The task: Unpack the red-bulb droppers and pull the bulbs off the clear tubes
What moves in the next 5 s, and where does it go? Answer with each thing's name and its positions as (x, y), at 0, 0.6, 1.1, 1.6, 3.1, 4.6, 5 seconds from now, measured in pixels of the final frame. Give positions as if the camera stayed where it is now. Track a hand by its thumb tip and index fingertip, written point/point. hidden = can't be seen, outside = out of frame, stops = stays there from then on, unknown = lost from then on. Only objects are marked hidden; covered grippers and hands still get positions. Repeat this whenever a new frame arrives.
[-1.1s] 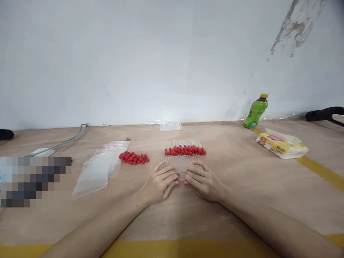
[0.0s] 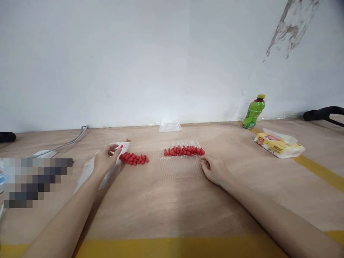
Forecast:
red rubber bulb: (120, 147) (120, 154) (120, 154) (120, 154) (120, 154) hidden hidden
red rubber bulb: (166, 153) (166, 153) (166, 153) (164, 149) (176, 180) (116, 150) hidden
clear dropper tube: (166, 145) (166, 145) (166, 145) (167, 144) (180, 180) (202, 163) hidden
left hand: (120, 149)/(118, 147) (114, 149)/(116, 153) (153, 153)/(151, 152) (165, 151)/(160, 153) (175, 182)/(179, 179) (118, 146)/(117, 147) (168, 154)/(164, 153)
right hand: (205, 163)/(200, 161) (202, 161)/(200, 160) (204, 157)/(203, 156) (206, 155)/(204, 154) (183, 181)/(181, 182) (204, 163)/(201, 162) (210, 156)/(209, 154)

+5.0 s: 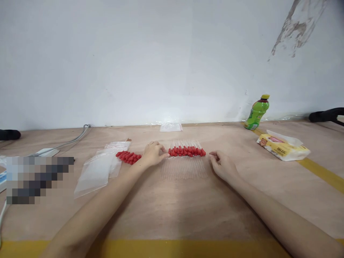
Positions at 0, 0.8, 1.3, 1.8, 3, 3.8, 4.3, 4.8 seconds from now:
red rubber bulb: (169, 152) (169, 171) (172, 177) (175, 182) (156, 168) (122, 149) (123, 153) hidden
clear dropper tube: (170, 145) (184, 169) (180, 177) (179, 181) (203, 166) (206, 164) hidden hidden
left hand: (168, 154)/(164, 153) (164, 175)/(166, 172) (173, 183)/(176, 172) (175, 183)/(180, 177) (155, 169)/(158, 166) (122, 151)/(120, 151) (132, 147)/(132, 147) (175, 153)/(170, 154)
right hand: (211, 157)/(209, 155) (193, 175)/(190, 158) (186, 179)/(182, 177) (181, 182)/(178, 182) (203, 168)/(198, 164) (209, 166)/(204, 162) (209, 160)/(206, 159) (211, 158)/(209, 157)

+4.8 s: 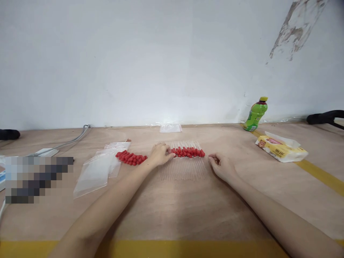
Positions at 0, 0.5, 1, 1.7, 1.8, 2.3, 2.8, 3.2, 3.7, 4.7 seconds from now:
red rubber bulb: (172, 152) (166, 162) (172, 178) (175, 185) (175, 185) (171, 187) (116, 145) (118, 153) hidden hidden
clear dropper tube: hidden (178, 154) (182, 178) (180, 184) (181, 185) (184, 184) (209, 160) (207, 164) hidden hidden
red rubber bulb: hidden hidden hidden hidden hidden hidden hidden hidden (172, 154) (165, 160)
left hand: (175, 154)/(170, 155) (161, 165)/(161, 165) (169, 181)/(171, 172) (176, 187)/(178, 185) (176, 187)/(178, 186) (169, 184)/(172, 183) (116, 148)/(116, 144) (125, 151)/(123, 151) (141, 151)/(141, 152) (163, 163)/(162, 164)
right hand: (211, 159)/(209, 158) (203, 163)/(202, 152) (185, 179)/(181, 177) (183, 185)/(181, 186) (185, 185)/(181, 186) (195, 182)/(189, 180) (210, 162)/(208, 163) (209, 167)/(204, 163) (208, 166)/(204, 163) (202, 163)/(201, 151)

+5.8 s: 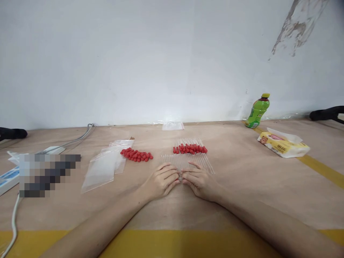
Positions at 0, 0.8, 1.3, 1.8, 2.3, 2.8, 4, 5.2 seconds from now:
red rubber bulb: (178, 178) (176, 182) (121, 139) (123, 147) hidden hidden hidden hidden
clear dropper tube: (182, 178) (184, 181) (214, 151) (211, 158) (210, 162) hidden hidden hidden
red rubber bulb: (174, 150) (174, 150) (174, 150) (174, 150) (174, 150) (173, 148) (179, 175) (123, 140)
clear dropper tube: hidden hidden hidden hidden hidden (174, 142) (182, 175) (216, 152)
left hand: (178, 181)/(181, 178) (178, 185)/(181, 183) (126, 141)/(127, 141) (128, 143)/(125, 146) (163, 147)/(161, 147) (173, 149)/(169, 152) (179, 178)/(183, 174) (129, 140)/(126, 140)
right hand: (185, 180)/(182, 181) (194, 183)/(186, 181) (218, 153)/(217, 157) (211, 159)/(212, 163) (210, 158)/(208, 161) (212, 155)/(211, 157) (184, 178)/(179, 173) (219, 157)/(216, 157)

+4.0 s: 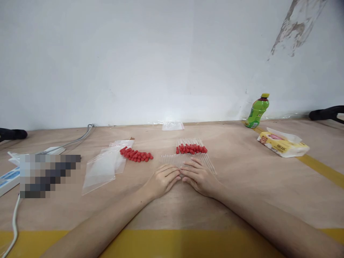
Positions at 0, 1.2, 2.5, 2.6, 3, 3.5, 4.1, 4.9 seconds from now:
red rubber bulb: (179, 175) (123, 140) hidden hidden hidden hidden hidden hidden
clear dropper tube: (182, 175) (216, 152) hidden hidden hidden hidden hidden hidden
red rubber bulb: (177, 150) (177, 150) (178, 147) (179, 146) (173, 155) (175, 171) (180, 176) (161, 167)
clear dropper tube: hidden hidden (179, 141) (179, 141) (185, 149) (184, 173) (183, 176) (205, 163)
left hand: (179, 178)/(183, 173) (129, 140)/(126, 140) (185, 147)/(179, 148) (184, 145)/(179, 148) (171, 157)/(170, 157) (172, 175)/(172, 168) (179, 178)/(182, 175) (165, 169)/(168, 167)
right hand: (184, 178)/(180, 173) (219, 156)/(216, 157) (213, 152)/(214, 158) (214, 152)/(215, 158) (208, 155)/(207, 145) (188, 175)/(184, 171) (185, 178)/(181, 176) (205, 163)/(200, 161)

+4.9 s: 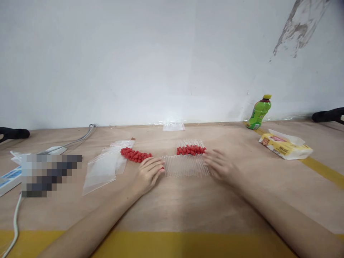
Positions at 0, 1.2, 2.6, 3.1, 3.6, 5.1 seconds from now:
clear dropper tube: (206, 164) (215, 162) hidden hidden hidden hidden
red rubber bulb: hidden hidden (176, 172) (180, 177) (181, 180) (123, 144)
clear dropper tube: hidden hidden (185, 173) (184, 177) (185, 180) (216, 162)
left hand: (165, 170)/(168, 168) (162, 146)/(160, 147) (172, 176)/(175, 170) (180, 179)/(183, 175) (180, 182)/(183, 179) (127, 139)/(124, 145)
right hand: (206, 165)/(201, 163) (216, 158)/(214, 160) (188, 176)/(183, 172) (185, 180)/(180, 175) (187, 182)/(183, 181) (217, 160)/(216, 161)

